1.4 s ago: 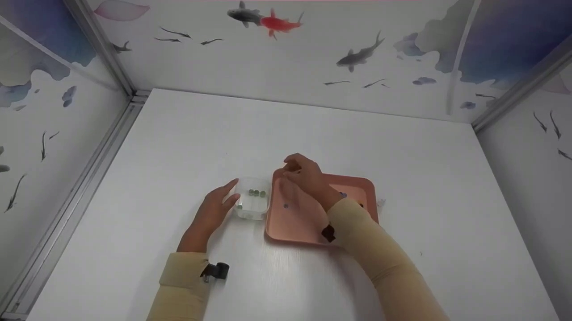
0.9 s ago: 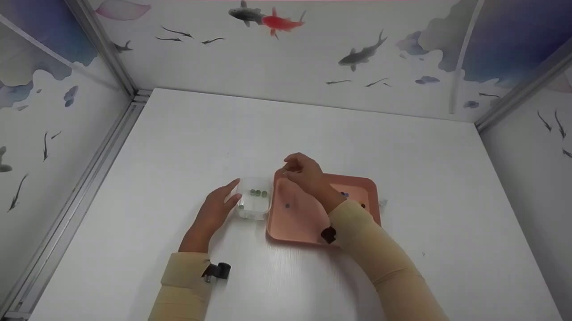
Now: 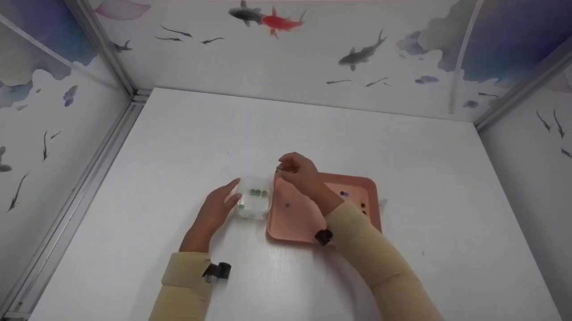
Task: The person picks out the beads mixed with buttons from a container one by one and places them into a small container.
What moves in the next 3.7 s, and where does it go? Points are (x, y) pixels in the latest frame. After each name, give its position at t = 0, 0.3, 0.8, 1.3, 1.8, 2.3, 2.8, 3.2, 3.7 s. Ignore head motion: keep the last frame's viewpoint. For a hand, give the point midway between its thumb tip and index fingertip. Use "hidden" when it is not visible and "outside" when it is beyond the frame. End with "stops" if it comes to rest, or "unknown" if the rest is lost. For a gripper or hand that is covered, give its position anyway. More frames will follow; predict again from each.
small green bead: (278, 171) (275, 174) (271, 175) (266, 179) (261, 183) (257, 185) (255, 187) (254, 189) hidden
right hand: (283, 168) (281, 169) (277, 172) (271, 175) (265, 180) (262, 182) (258, 185) (257, 188) unknown

